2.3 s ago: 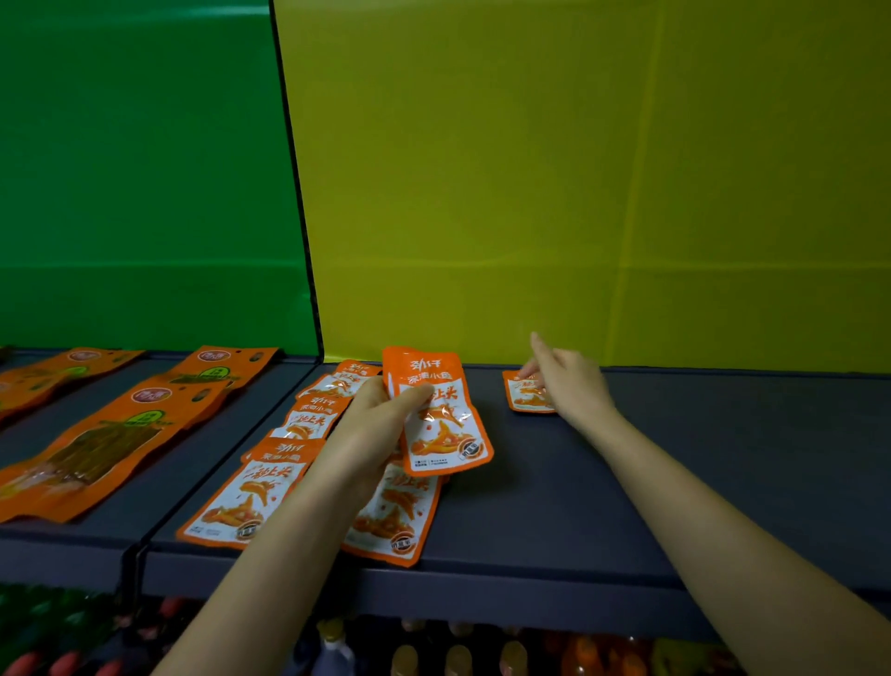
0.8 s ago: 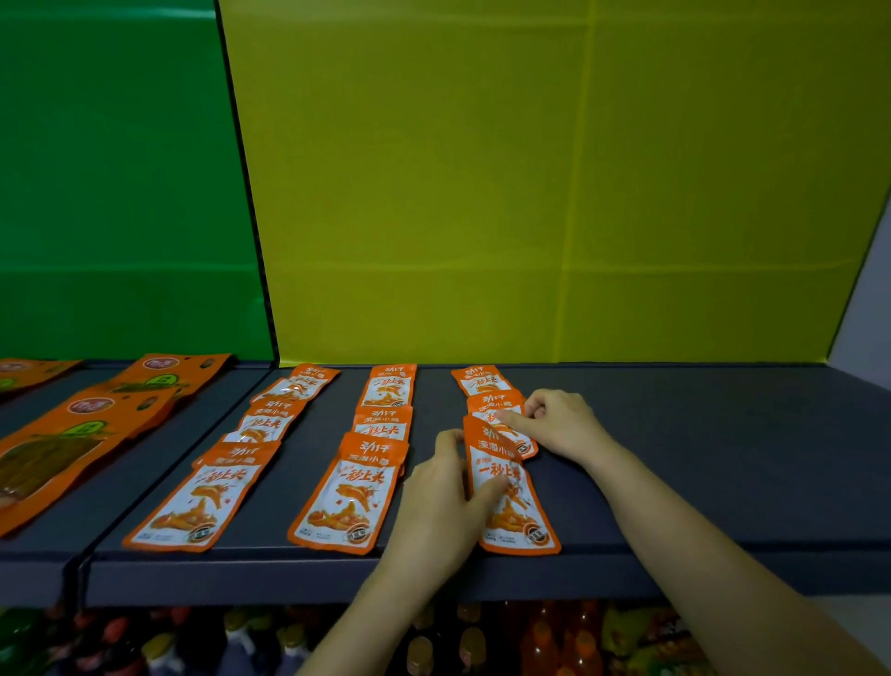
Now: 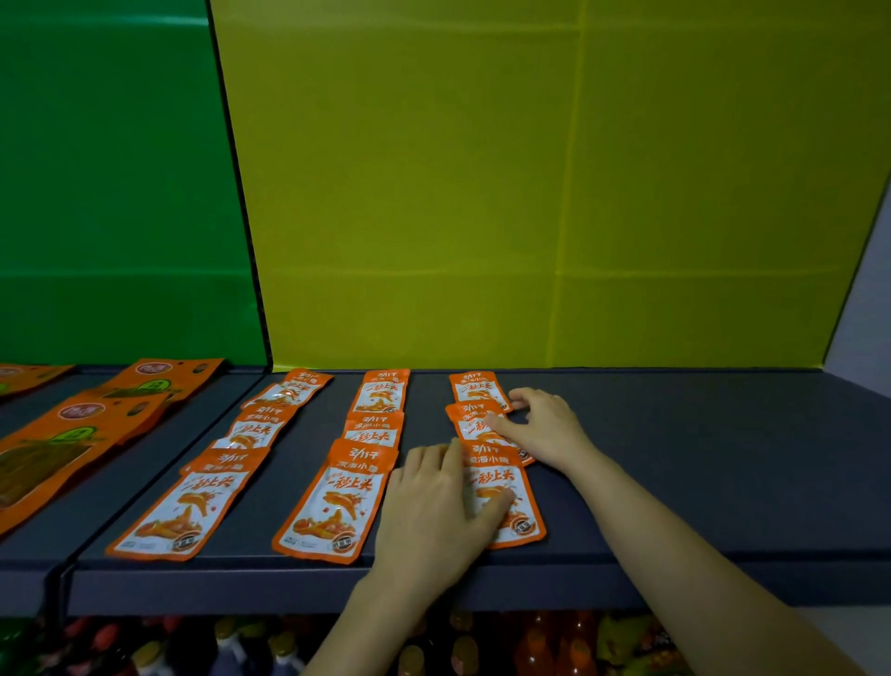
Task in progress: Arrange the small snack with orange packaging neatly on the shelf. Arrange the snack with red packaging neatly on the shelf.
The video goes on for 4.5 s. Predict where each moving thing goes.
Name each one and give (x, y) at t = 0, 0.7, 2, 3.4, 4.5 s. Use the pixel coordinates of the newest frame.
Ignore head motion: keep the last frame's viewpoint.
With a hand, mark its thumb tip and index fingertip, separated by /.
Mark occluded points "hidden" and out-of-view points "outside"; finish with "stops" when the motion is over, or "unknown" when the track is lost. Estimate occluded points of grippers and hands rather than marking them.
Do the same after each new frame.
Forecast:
left hand: (521, 479)/(467, 416) (400, 450)/(379, 437) unknown
right hand: (484, 414)/(507, 387) (488, 396)/(478, 384) unknown

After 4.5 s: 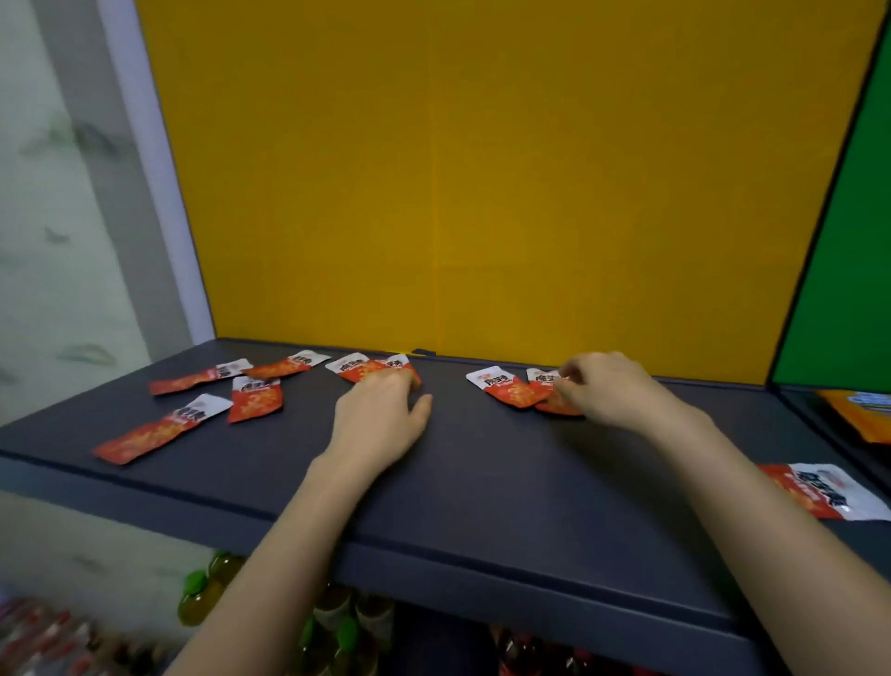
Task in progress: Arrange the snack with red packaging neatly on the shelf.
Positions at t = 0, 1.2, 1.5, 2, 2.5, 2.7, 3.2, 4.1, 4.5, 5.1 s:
red and white snack packet: (507, 386) (509, 391) (514, 393) (619, 398) outside outside (481, 378) (267, 387) (295, 384) (699, 456)
red and white snack packet: (553, 392) (537, 411) (538, 415) (639, 436) outside outside (504, 409) (295, 404) (321, 407) (720, 519)
red and white snack packet: (355, 368) (430, 375) (435, 379) (483, 382) (779, 484) (755, 478) (299, 366) (143, 399) (149, 380) (477, 412)
red and white snack packet: (400, 368) (437, 379) (447, 377) (466, 375) (644, 446) (730, 481) (277, 384) (99, 408) (105, 388) (455, 422)
red and white snack packet: (821, 492) (821, 492) (821, 492) (821, 492) (824, 480) (803, 479) (290, 393) (112, 415) (116, 396) (464, 428)
left hand: (428, 385)/(413, 382) (433, 386)/(398, 371) (443, 379)/(405, 365) (502, 394)/(488, 381) (837, 505)/(763, 440) (806, 507)/(748, 453) (317, 363)/(303, 349) (145, 388)/(145, 384) (154, 362)/(150, 358) (506, 395)/(503, 383)
right hand: (552, 377)/(562, 378) (505, 394)/(532, 378) (511, 395)/(538, 377) (619, 399)/(638, 376) outside outside (474, 384)/(481, 365) (264, 392)/(303, 376) (290, 385)/(320, 374) (684, 455)/(702, 443)

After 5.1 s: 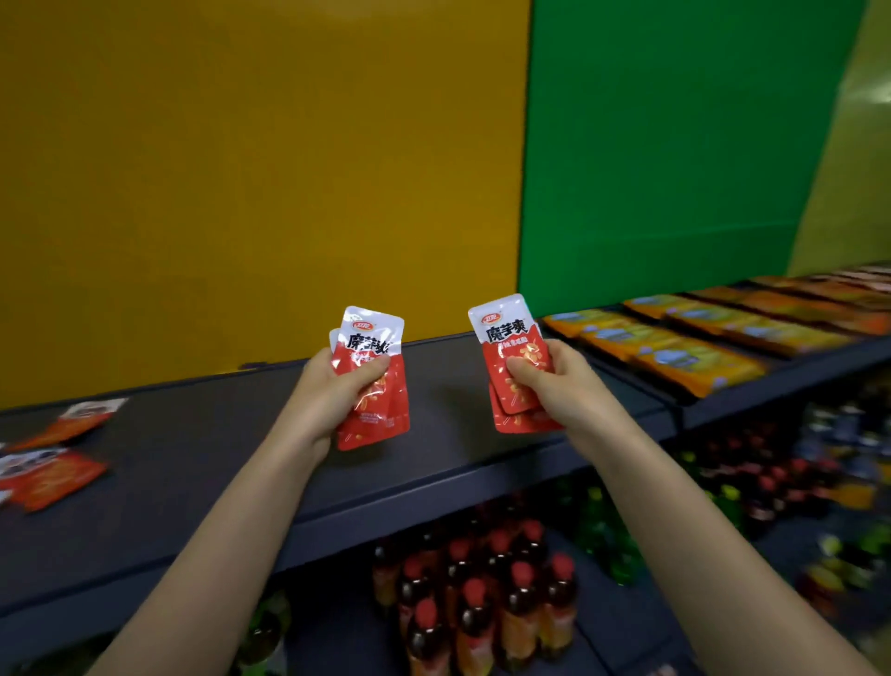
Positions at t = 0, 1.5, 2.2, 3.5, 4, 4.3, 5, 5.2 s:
red and white snack packet: (512, 353) outside outside outside (886, 266) stops
red and white snack packet: (525, 390) outside outside outside outside outside outside outside
red and white snack packet: (370, 374) outside outside outside outside outside outside outside
red and white snack packet: (359, 385) outside outside outside outside outside outside outside
red and white snack packet: (365, 389) outside outside outside outside outside outside outside
left hand: (389, 353)/(384, 346) outside outside outside outside outside outside outside
right hand: (505, 355)/(509, 347) outside outside outside outside outside outside outside

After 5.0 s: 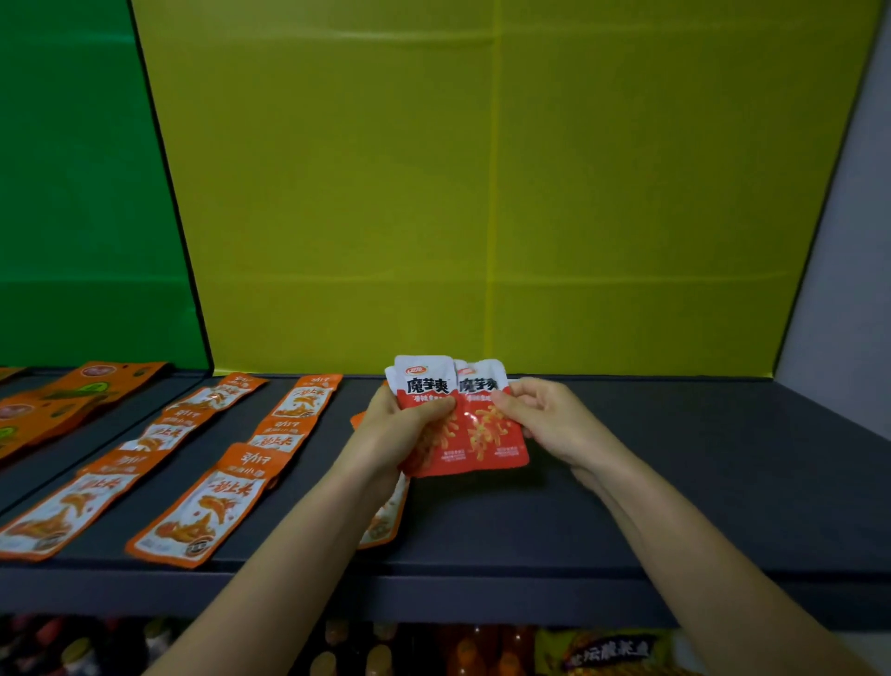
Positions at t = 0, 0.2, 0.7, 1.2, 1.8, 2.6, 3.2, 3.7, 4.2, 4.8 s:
red and white snack packet: (489, 415) (537, 410) (522, 443) (519, 431) (519, 431) (519, 431) (519, 431) (519, 431) (519, 431) hidden
red and white snack packet: (430, 414) (404, 409) (415, 429) (499, 445) (535, 508) stops
red and white snack packet: (412, 420) (393, 417) (395, 435) (461, 438) (425, 437) (600, 447) (662, 379) (647, 375) (615, 395) (660, 412)
red and white snack packet: (409, 422) (390, 420) (391, 440) (449, 445) (414, 443) (577, 435) (702, 475) (687, 437) (694, 437) (688, 451)
left hand: (454, 398)/(449, 388) (429, 394)/(425, 388) (445, 412)/(434, 404) (522, 433)/(495, 395) (432, 411)/(430, 406) (613, 420)/(574, 409) (657, 453)/(650, 450) (651, 421)/(613, 414) (644, 407)/(608, 415) (292, 502)/(256, 512)
right hand: (488, 395)/(490, 408) (536, 394)/(540, 403) (527, 417)/(543, 418) (495, 409)/(500, 412) (517, 471)/(527, 453) (599, 403)/(613, 447) (655, 357)/(675, 385) (639, 356)/(652, 385) (616, 372)/(628, 392) (478, 412)/(459, 390)

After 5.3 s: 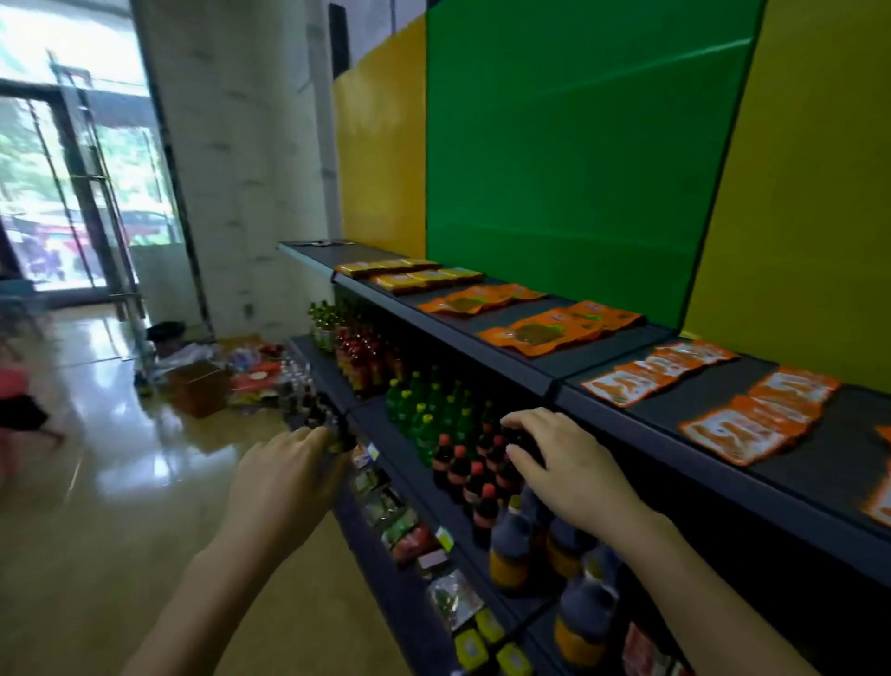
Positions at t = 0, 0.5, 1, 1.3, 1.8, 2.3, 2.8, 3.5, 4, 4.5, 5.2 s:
red and white snack packet: hidden hidden hidden hidden (323, 242) (323, 242) (323, 242) (323, 242) (346, 236) (341, 238) (316, 235)
red and white snack packet: hidden hidden hidden hidden (343, 240) (343, 240) (343, 240) (343, 240) (341, 241) (340, 241) (315, 237)
red and white snack packet: hidden hidden hidden hidden (304, 241) (304, 241) (304, 241) (307, 241) (329, 239) (324, 238) (313, 231)
left hand: (351, 440)/(336, 431) (259, 386)/(254, 380) (222, 344)/(214, 344) (199, 305)/(198, 305) (206, 285)/(206, 287) (236, 253)/(233, 255) (282, 233)/(282, 237) (307, 241)/(311, 236) (329, 239)/(329, 235) (325, 238)/(326, 234) (316, 230)/(317, 228)
right hand: (504, 431)/(494, 401) (367, 369)/(361, 358) (293, 308)/(292, 301) (263, 295)/(262, 291) (257, 274)/(260, 271) (274, 238)/(276, 236) (306, 229)/(312, 230) (317, 241)/(332, 240) (341, 234)/(352, 237) (338, 239)/(348, 239) (316, 233)/(321, 232)

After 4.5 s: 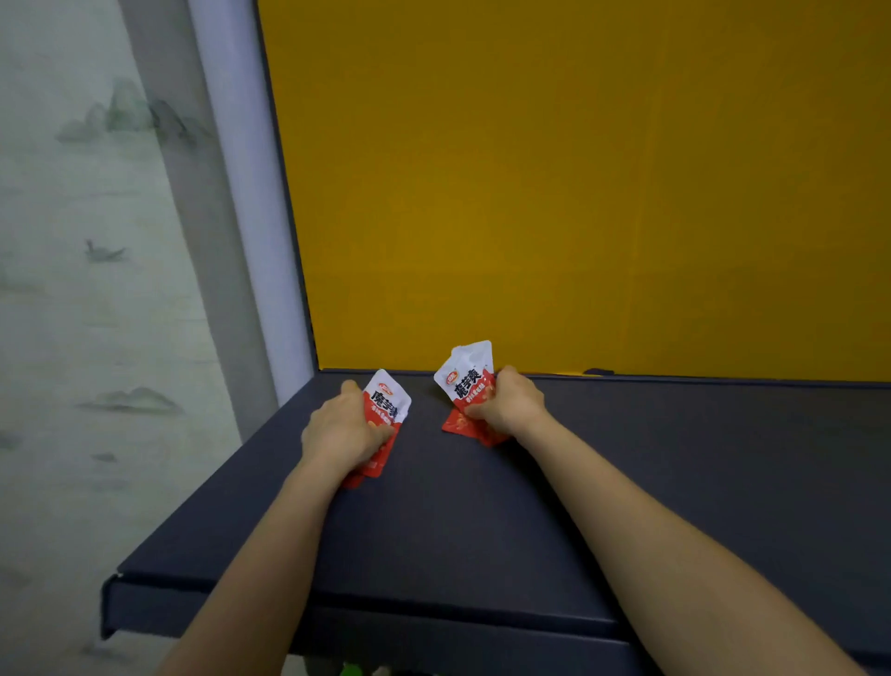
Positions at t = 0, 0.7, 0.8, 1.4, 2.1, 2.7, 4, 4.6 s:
red and white snack packet: (473, 393) outside outside hidden hidden hidden hidden hidden
red and white snack packet: (468, 404) outside outside hidden hidden hidden hidden hidden
red and white snack packet: (379, 421) (722, 470) outside outside hidden hidden hidden hidden
red and white snack packet: (366, 443) (743, 500) outside hidden hidden hidden hidden hidden
left hand: (394, 421)/(357, 398) (744, 458)/(757, 443) outside unknown
right hand: (464, 402)/(491, 385) outside outside unknown

